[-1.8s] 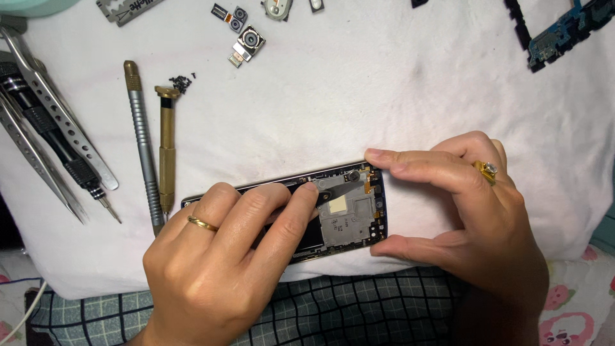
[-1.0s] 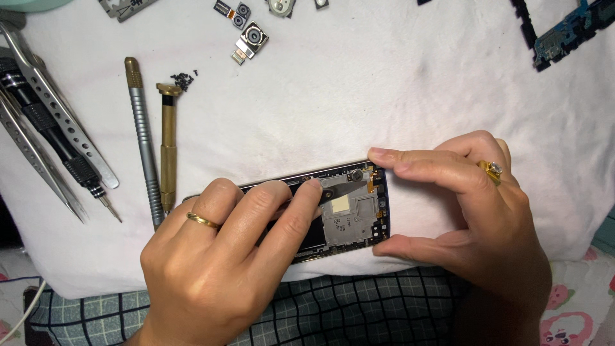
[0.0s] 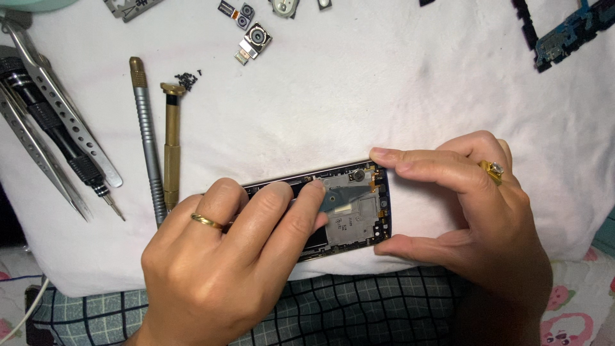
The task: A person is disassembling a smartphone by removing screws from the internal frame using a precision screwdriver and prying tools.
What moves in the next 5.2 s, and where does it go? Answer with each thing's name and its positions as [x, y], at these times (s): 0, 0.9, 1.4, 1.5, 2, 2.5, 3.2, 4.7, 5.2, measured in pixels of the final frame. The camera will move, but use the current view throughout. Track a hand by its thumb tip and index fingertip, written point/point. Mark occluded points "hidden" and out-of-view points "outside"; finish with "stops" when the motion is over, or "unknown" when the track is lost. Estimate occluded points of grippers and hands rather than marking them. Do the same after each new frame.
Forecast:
opened smartphone frame: [302, 213] [292, 218] [289, 219] [289, 220] [302, 220] [305, 219] [302, 215] [293, 213] [293, 213]
flat metal pry tool: [329, 200] [217, 205] [284, 217] [278, 216] [321, 208] [322, 204] [333, 199] [342, 198] [343, 197]
left hand: [326, 214]/[314, 184] [243, 206]/[198, 193] [235, 245]/[267, 217] [220, 244]/[254, 210] [286, 209]/[304, 195] [260, 193]/[299, 194] [305, 202]/[314, 191] [323, 190]/[324, 193] [316, 193]/[326, 190]

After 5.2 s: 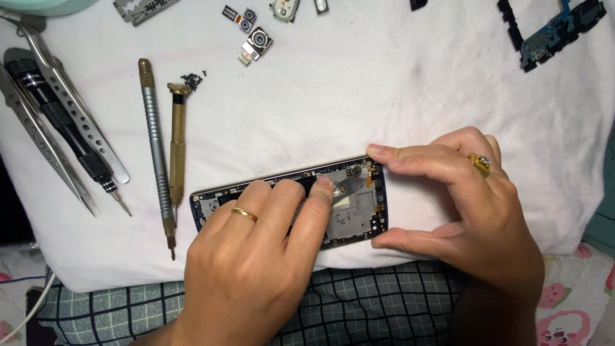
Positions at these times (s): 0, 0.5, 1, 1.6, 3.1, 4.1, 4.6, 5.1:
flat metal pry tool: [338, 190] [339, 192] [345, 191] [345, 189] [348, 191] stops
left hand: [313, 187]/[322, 184] [317, 187]/[323, 188] [330, 183]/[324, 201] [325, 188]/[328, 186] [311, 191]/[333, 180] [325, 195]/[335, 179] [331, 192]/[338, 184] [337, 198]/[337, 184]

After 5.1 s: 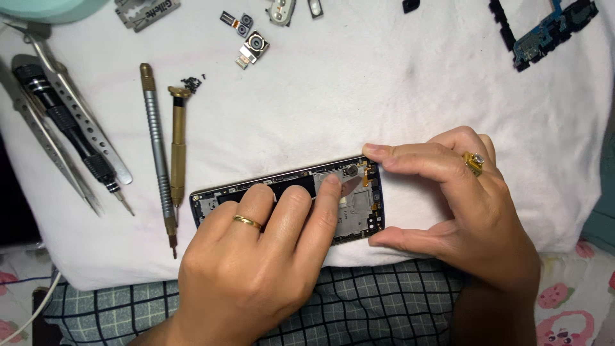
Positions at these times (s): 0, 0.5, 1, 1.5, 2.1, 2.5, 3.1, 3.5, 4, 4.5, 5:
opened smartphone frame: [290, 208] [294, 209] [295, 214] [366, 230] [403, 169] [391, 276] [382, 280] [389, 270] [384, 266] [379, 266] [373, 264]
flat metal pry tool: [345, 187] [134, 124] [133, 148] stops
silver ribbed craft knife with brass ends: [160, 161] [160, 161] [160, 161] [46, 150] [301, 153] outside [335, 272] [342, 261] [339, 251] [338, 247] [340, 243]
left hand: [331, 194]/[331, 180] [145, 172]/[136, 124] [171, 158]/[142, 166] [65, 173]/[68, 195] [297, 176]/[317, 140] outside [325, 322]/[320, 329] [332, 312]/[331, 275] [335, 300]/[334, 266] [338, 296]/[333, 264] [339, 294]/[331, 265]
right hand: [365, 245]/[389, 162] [364, 237]/[383, 157] [360, 234]/[383, 179] [459, 323]/[587, 206] [592, 260]/[540, 42] [482, 170]/[379, 133] [449, 200]/[347, 153] [449, 191]/[350, 157] [445, 190]/[347, 158] [442, 196]/[345, 159] [434, 203]/[345, 162]

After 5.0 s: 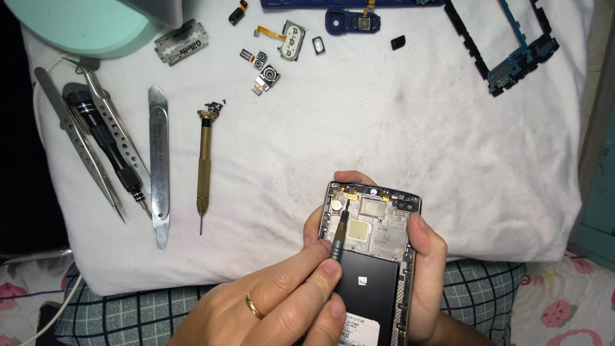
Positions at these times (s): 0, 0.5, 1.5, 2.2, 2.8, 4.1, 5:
left hand: [335, 298]/[327, 269] [331, 293]/[329, 271] [327, 302]/[336, 298] [333, 301]/[338, 297] [329, 294]/[330, 309] [333, 304]/[342, 309] [345, 308]/[343, 301]
right hand: [417, 213]/[340, 179] [415, 215]/[338, 180] [416, 218]/[343, 179] [415, 219]/[339, 183] [416, 217]/[341, 180] [414, 230]/[342, 180] [414, 233]/[347, 180]

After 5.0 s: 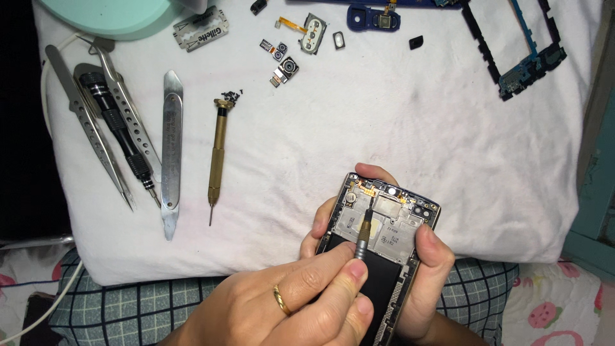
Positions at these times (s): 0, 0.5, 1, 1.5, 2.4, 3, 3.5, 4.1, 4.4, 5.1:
left hand: [357, 300]/[357, 292] [354, 301]/[355, 275] [354, 296]/[356, 294] [354, 294]/[356, 298] [358, 301]/[359, 276] [351, 293]/[349, 273] [349, 293]/[349, 275] [352, 299]/[350, 288] [354, 299]/[356, 271] [358, 297]/[353, 282]
right hand: [429, 227]/[361, 174] [429, 231]/[362, 174] [426, 233]/[362, 174] [426, 232]/[362, 176] [425, 232]/[365, 173] [427, 234]/[367, 174] [427, 235]/[367, 175] [420, 244]/[373, 179] [419, 245]/[373, 178] [414, 247]/[379, 175]

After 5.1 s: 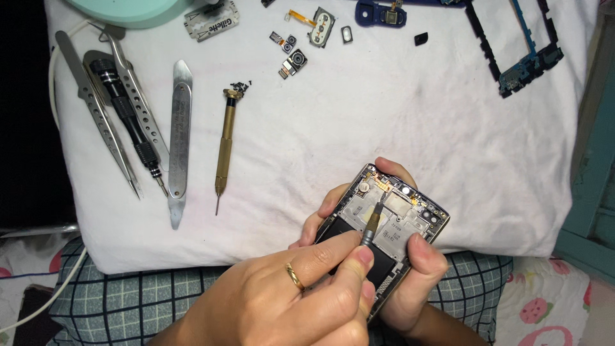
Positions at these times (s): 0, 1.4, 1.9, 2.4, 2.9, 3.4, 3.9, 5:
left hand: [365, 283]/[360, 269] [360, 278]/[344, 279] [355, 282]/[357, 259] [361, 286]/[357, 270] [362, 282]/[346, 281] [361, 283]/[342, 298] [357, 280]/[356, 263] [360, 276]/[343, 293]
right hand: [419, 235]/[385, 167] [431, 227]/[377, 163] [431, 226]/[381, 163] [425, 232]/[378, 168] stops

